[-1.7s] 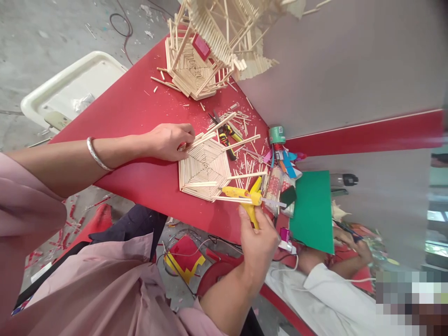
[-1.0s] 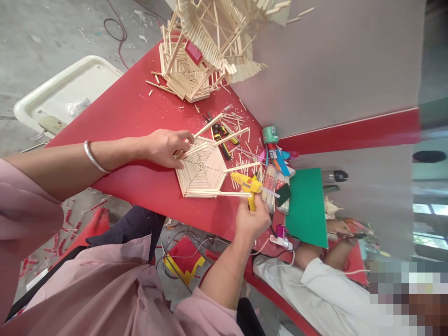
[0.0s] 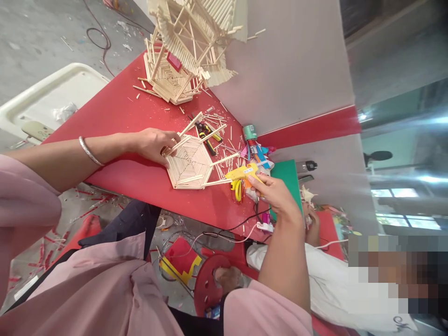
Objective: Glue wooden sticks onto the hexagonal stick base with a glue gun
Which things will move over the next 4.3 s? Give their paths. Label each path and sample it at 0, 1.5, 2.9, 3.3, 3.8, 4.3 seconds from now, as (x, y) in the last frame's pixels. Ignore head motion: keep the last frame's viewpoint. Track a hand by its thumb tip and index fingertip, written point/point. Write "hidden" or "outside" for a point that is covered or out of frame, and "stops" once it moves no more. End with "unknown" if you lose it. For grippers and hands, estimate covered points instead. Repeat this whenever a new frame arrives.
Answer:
yellow hot glue gun: (243, 174) (209, 182) (210, 159) (235, 157) (216, 191) (210, 207)
left hand: (169, 164)/(170, 156) (169, 170)/(171, 168) (173, 142)/(175, 142) (172, 143)/(173, 143) (172, 147)/(170, 147) (172, 148)/(170, 148)
right hand: (245, 176)/(246, 184) (206, 190)/(208, 194) (210, 165)/(206, 168) (231, 173)/(229, 173) (216, 201)/(223, 188) (207, 212)/(212, 201)

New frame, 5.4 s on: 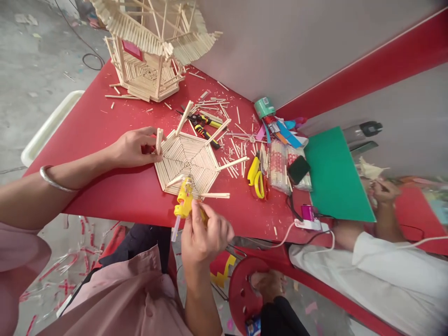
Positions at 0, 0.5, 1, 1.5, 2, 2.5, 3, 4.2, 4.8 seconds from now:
yellow hot glue gun: (184, 196) (186, 187) (193, 187) (189, 174) (188, 166) (188, 164) (188, 155) (183, 167) (188, 165)
left hand: (162, 157)/(159, 156) (161, 157)/(158, 155) (161, 157)/(159, 156) (162, 158)/(159, 157) (162, 159)/(158, 157) (162, 160)/(157, 157) (161, 159)/(153, 154) (157, 165)/(158, 149) (156, 168)/(164, 148)
right hand: (195, 210)/(192, 199) (194, 202)/(193, 190) (189, 196)/(202, 187) (182, 183)/(190, 182) (185, 177)/(188, 176) (184, 173)/(187, 171) (183, 162)/(182, 165) (184, 175)/(181, 182) (189, 174)/(185, 178)

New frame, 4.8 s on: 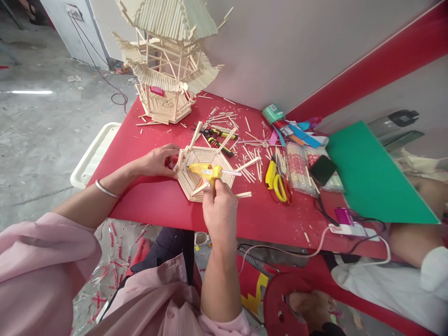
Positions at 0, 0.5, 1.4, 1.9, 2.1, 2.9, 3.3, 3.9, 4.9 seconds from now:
left hand: (179, 178)/(184, 160) (178, 178)/(184, 162) (180, 178)/(183, 164) (180, 178)/(182, 165) (180, 178)/(183, 165) (180, 178)/(183, 165) (179, 178)/(182, 166) (179, 178)/(184, 164) (181, 168)/(182, 167)
right hand: (209, 180)/(205, 184) (206, 180)/(204, 183) (206, 180)/(204, 179) (207, 183)/(204, 178) (207, 183)/(203, 178) (208, 182)/(208, 179) (206, 181)/(209, 171) stops

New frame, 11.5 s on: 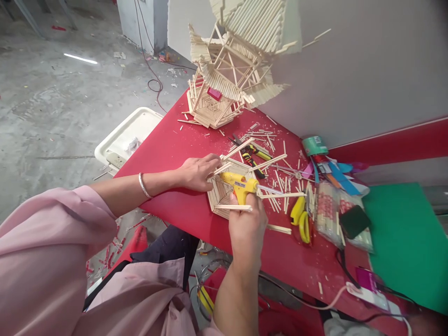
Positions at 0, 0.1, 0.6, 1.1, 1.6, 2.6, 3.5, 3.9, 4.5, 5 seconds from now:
left hand: (210, 183)/(220, 170) (210, 183)/(218, 173) (209, 180)/(213, 179) (209, 178)/(212, 177) (210, 177)/(212, 176) (209, 177)/(214, 175) (209, 177)/(215, 172) stops
right hand: (236, 194)/(237, 191) (235, 194)/(236, 191) (237, 194)/(237, 189) (237, 197)/(241, 186) (236, 198)/(235, 192) (237, 206)/(236, 196) (236, 201)/(236, 192) (237, 203)/(236, 198) (237, 202)/(236, 197) (236, 199)/(236, 195)

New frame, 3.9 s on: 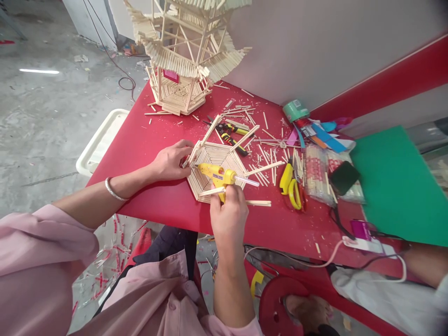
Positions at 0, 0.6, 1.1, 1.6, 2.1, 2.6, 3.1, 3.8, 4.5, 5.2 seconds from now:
yellow hot glue gun: (218, 175) (219, 172) (218, 172) (217, 174) (216, 171) (215, 175) (216, 168) (216, 167) (219, 166) (215, 171)
right hand: (217, 188)/(216, 182) (218, 186)/(216, 182) (217, 184)/(217, 180) (216, 186)/(216, 180) (216, 185)/(215, 179) (217, 188)/(217, 178) (217, 181)/(217, 172) (218, 179)/(216, 173) (219, 179)/(217, 174) (216, 184)/(215, 180)

